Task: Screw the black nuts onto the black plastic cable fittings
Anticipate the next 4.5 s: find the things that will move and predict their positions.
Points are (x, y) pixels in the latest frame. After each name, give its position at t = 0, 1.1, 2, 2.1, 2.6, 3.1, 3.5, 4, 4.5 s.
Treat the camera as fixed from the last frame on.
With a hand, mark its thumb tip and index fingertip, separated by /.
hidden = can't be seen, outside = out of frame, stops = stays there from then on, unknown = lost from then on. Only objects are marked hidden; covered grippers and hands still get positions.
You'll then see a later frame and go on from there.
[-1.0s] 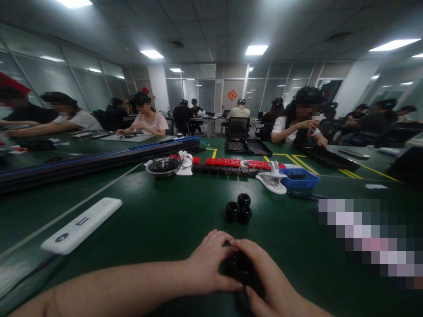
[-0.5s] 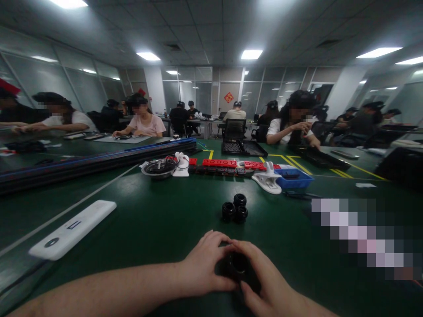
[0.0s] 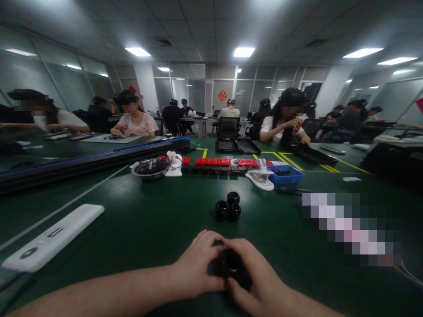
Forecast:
right hand: (237, 281)/(224, 245) (237, 280)/(226, 241) (229, 280)/(227, 242) (233, 277)/(229, 245) (225, 286)/(227, 239) (227, 287)/(224, 239) (236, 281)/(228, 237) (235, 280)/(228, 238) (233, 280)/(224, 242)

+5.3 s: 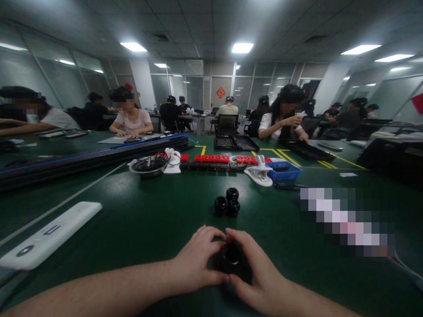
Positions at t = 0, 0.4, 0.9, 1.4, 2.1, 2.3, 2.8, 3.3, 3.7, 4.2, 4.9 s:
right hand: (236, 275)/(227, 233) (238, 275)/(224, 235) (238, 273)/(225, 235) (233, 271)/(226, 235) (237, 277)/(225, 236) (229, 276)/(229, 228) (227, 279)/(228, 230) (231, 275)/(225, 232) (235, 274)/(226, 236) (236, 271)/(227, 238) (230, 276)/(226, 233)

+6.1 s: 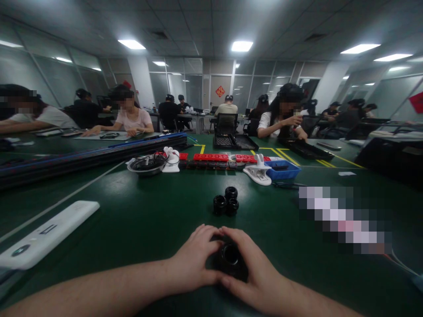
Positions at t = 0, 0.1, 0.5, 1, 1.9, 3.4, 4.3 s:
right hand: (227, 278)/(223, 231) (225, 277)/(224, 231) (235, 269)/(227, 234) (229, 270)/(226, 233) (238, 269)/(229, 230) (225, 275)/(225, 230) (232, 278)/(222, 236)

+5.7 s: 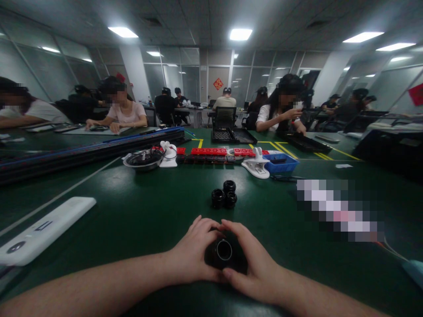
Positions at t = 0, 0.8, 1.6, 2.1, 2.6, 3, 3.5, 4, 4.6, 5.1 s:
left hand: (226, 282)/(227, 242) (226, 279)/(227, 241) (225, 275)/(229, 240) (227, 276)/(230, 239) (224, 272)/(227, 241) stops

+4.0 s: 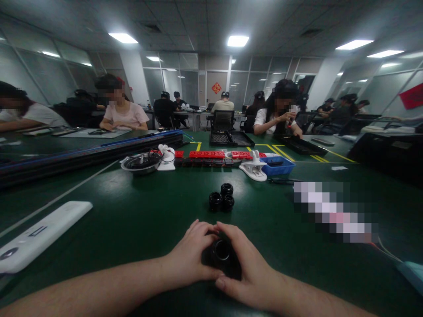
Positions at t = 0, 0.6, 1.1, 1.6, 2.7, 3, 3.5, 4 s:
right hand: (220, 281)/(217, 225) (218, 277)/(216, 228) (221, 271)/(220, 222) (222, 271)/(219, 226) (224, 269)/(221, 224) (230, 263)/(223, 227) (226, 264)/(220, 227) (223, 261)/(220, 227)

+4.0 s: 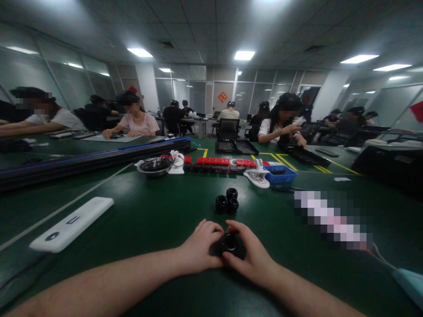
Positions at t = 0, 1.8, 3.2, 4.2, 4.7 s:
black domed nut: (229, 241) (243, 223) (192, 241) (126, 212) (129, 215)
black threaded cable fitting body: (220, 246) (134, 225) (118, 225) hidden hidden
left hand: (226, 264)/(229, 242) (143, 229)/(141, 219) (196, 251)/(198, 232) (128, 214)/(131, 207) (134, 213)/(126, 189)
right hand: (229, 253)/(227, 224) (237, 227)/(239, 212) (232, 263)/(229, 230) (229, 246)/(225, 237) (229, 246)/(225, 239)

